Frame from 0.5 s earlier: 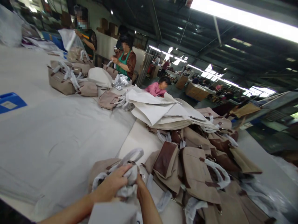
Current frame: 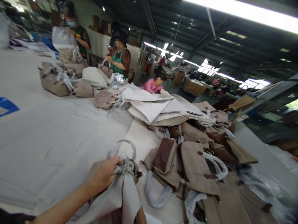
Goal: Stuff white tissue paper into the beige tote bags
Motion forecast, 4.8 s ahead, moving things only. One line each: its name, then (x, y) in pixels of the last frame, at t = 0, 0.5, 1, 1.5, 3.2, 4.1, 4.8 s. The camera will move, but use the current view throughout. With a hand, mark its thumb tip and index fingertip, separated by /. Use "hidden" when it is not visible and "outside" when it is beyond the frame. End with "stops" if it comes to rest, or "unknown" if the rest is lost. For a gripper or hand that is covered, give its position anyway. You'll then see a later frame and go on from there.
beige tote bag with wrapped handles: (114, 180) (111, 182) (117, 176) (115, 176) (112, 188) (110, 185) (110, 186)
crumpled white tissue paper: (120, 193) (114, 184) (114, 177) (114, 177) (103, 190) (105, 187) (106, 186)
left hand: (115, 172)/(119, 167) (108, 195)/(121, 168) (108, 174)/(121, 165) (106, 164)/(117, 164) (125, 200)/(124, 200) (127, 196)/(123, 198) (126, 195)/(124, 196)

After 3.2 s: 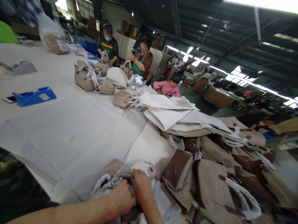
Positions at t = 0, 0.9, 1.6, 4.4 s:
beige tote bag with wrapped handles: (120, 187) (119, 183) (118, 183) (128, 185)
crumpled white tissue paper: (112, 185) (114, 183) (115, 183) (124, 184)
left hand: (132, 203)/(131, 203) (134, 200)/(130, 200) (133, 199)/(131, 199) (136, 167)/(142, 168)
right hand: (136, 179)/(132, 175) (136, 174)/(130, 173) (134, 175)/(131, 174) (127, 193)/(129, 174)

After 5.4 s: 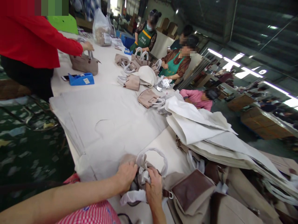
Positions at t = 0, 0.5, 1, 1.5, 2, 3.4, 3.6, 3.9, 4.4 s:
beige tote bag with wrapped handles: (139, 178) (141, 181) (139, 184) (138, 188) (141, 184) (136, 177) (136, 176) (135, 175) (135, 169)
crumpled white tissue paper: (142, 174) (139, 177) (140, 179) (138, 186) (142, 188) (135, 178) (135, 177) (132, 177) (132, 179)
right hand: (149, 182)/(145, 170) (143, 189)/(139, 171) (127, 189)/(124, 179) (143, 192)/(132, 178) (126, 195)/(120, 190) (136, 184)/(131, 169) (128, 186)/(130, 171) (134, 180)/(133, 166) (138, 170)/(137, 165)

